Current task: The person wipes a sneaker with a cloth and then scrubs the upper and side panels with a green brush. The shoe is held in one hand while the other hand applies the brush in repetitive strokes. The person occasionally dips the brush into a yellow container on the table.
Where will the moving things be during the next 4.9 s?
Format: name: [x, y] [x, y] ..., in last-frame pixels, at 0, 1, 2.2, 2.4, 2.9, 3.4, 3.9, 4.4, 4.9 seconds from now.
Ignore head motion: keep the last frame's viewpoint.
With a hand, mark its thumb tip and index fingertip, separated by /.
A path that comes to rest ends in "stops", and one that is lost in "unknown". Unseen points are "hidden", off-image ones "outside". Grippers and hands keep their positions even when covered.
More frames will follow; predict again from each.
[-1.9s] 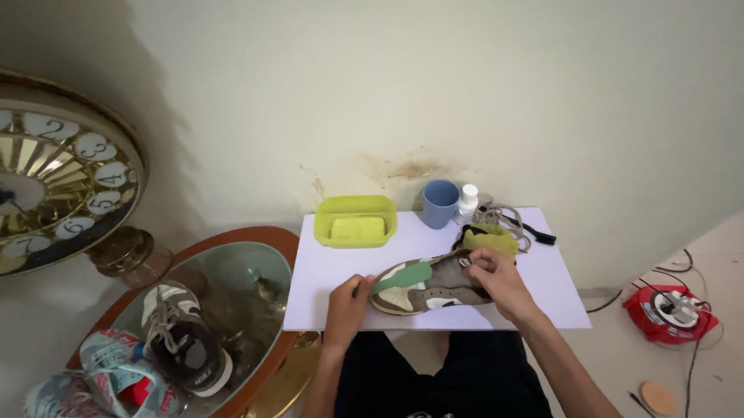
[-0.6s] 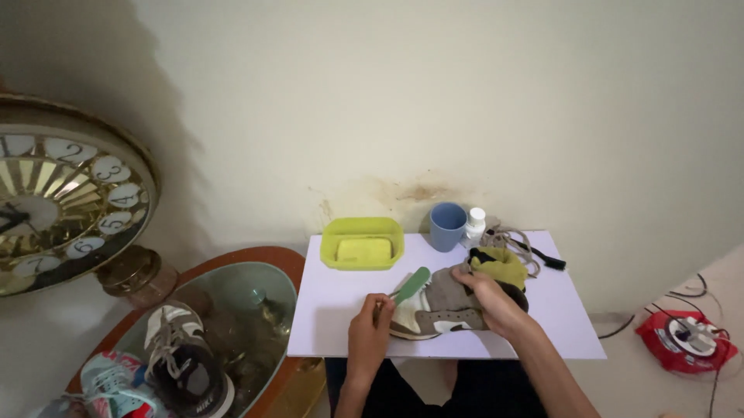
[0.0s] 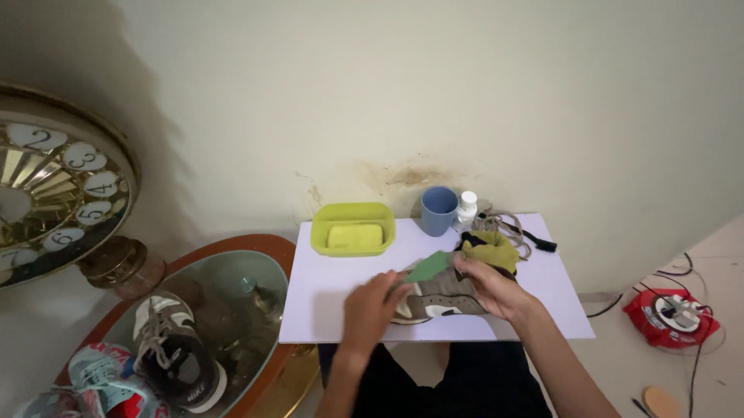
green scrub brush: [423, 271] [435, 264] [364, 232] [353, 227] [347, 237] [334, 240] [359, 231] [414, 269] [443, 258]
left hand: [414, 286]/[404, 288] [420, 272]/[417, 274] [350, 245]/[351, 236] [342, 238]/[341, 233] [331, 236]/[336, 237] [318, 241]/[322, 238] [340, 232]/[346, 241] [388, 275]/[402, 265] [419, 269]/[430, 255]
right hand: [453, 260]/[433, 265] [437, 270]/[435, 259] [441, 291]/[433, 277] [440, 291]/[433, 277] [439, 290]/[431, 276] [441, 289]/[432, 276] [443, 282]/[434, 271] stops

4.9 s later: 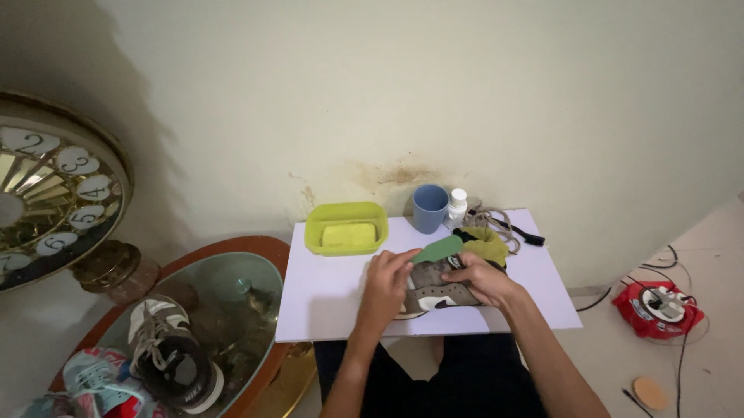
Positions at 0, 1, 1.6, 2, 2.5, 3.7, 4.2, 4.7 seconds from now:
green scrub brush: [434, 252] [443, 246] [404, 257] [432, 233] [435, 233] [432, 259] [420, 254] [423, 241]
left hand: [410, 264]/[420, 250] [419, 261]/[429, 248] [392, 285]/[393, 267] [436, 263]/[426, 236] [440, 264]/[431, 236] [434, 288]/[425, 258] [416, 272]/[415, 248] [417, 260]/[419, 238]
right hand: [432, 275]/[422, 261] [420, 266]/[417, 263] [441, 270]/[429, 263] [440, 269]/[434, 269] [432, 263]/[421, 238] [435, 269]/[415, 247] [438, 269]/[427, 260] [441, 269]/[436, 271]

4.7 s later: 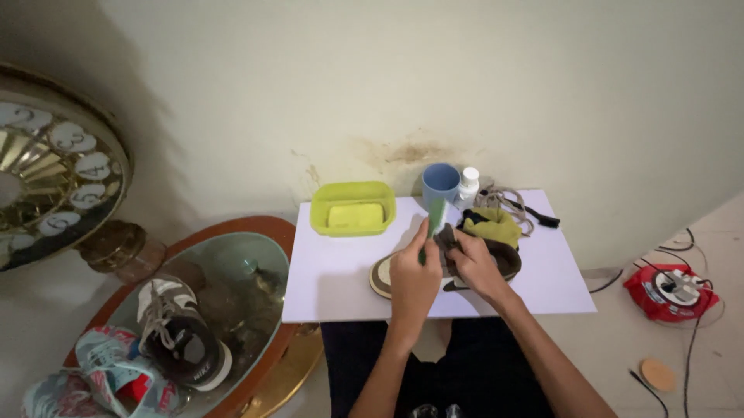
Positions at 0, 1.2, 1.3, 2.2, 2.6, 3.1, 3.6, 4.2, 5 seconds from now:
green scrub brush: [432, 224] [335, 213] [340, 217] [409, 246] [419, 239] [413, 258] [416, 258] [419, 255] [430, 254]
left hand: [426, 245]/[428, 221] [324, 211]/[328, 212] [329, 215]/[333, 215] [404, 266]/[400, 248] [418, 258]/[416, 253] [412, 279]/[411, 274] [412, 281]/[409, 274] [402, 270]/[405, 264] [409, 266]/[414, 260]
right hand: [450, 253]/[445, 255] [446, 235]/[438, 245] [446, 235]/[438, 245] [434, 250]/[439, 256] [436, 249]/[436, 253] [435, 245]/[439, 252] [430, 245]/[442, 257] [454, 220]/[443, 230] [467, 224]/[454, 234]

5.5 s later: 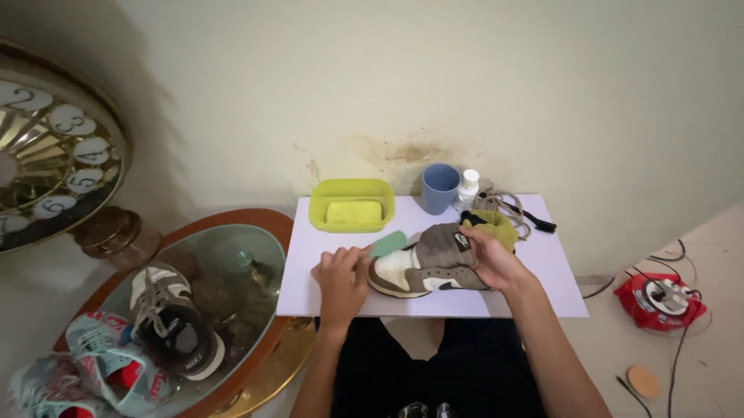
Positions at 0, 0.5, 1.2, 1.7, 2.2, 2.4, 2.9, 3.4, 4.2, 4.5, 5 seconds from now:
green scrub brush: [384, 246] [339, 206] [361, 208] [396, 258] [421, 247] [392, 257] [396, 254] [420, 241] [402, 258] [433, 244] [424, 256]
left hand: [367, 259]/[371, 256] [330, 228]/[330, 211] [351, 216]/[351, 216] [380, 272]/[385, 257] [403, 259]/[406, 251] [370, 271]/[376, 267] [377, 275]/[383, 264] [408, 260]/[411, 257] [380, 277]/[388, 266] [412, 259]/[418, 255] [404, 266]/[411, 259]
right hand: [460, 226]/[445, 232] [436, 247]/[436, 234] [444, 260]/[441, 226] [457, 258]/[434, 206] [440, 250]/[433, 202] [445, 256]/[433, 203] [448, 258]/[436, 202] [445, 258]/[433, 203] [452, 247]/[439, 201] [450, 224]/[444, 200] [446, 223]/[441, 201]

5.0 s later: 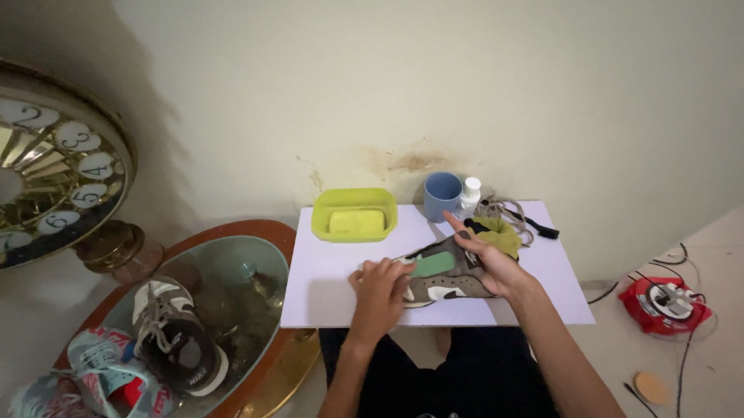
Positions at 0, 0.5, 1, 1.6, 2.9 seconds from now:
green scrub brush: [428, 266] [413, 262] [412, 264] [431, 265] [408, 270]
left hand: [408, 276]/[415, 270] [392, 275]/[398, 269] [390, 273]/[396, 272] [408, 277]/[417, 273] [382, 278]/[391, 277]

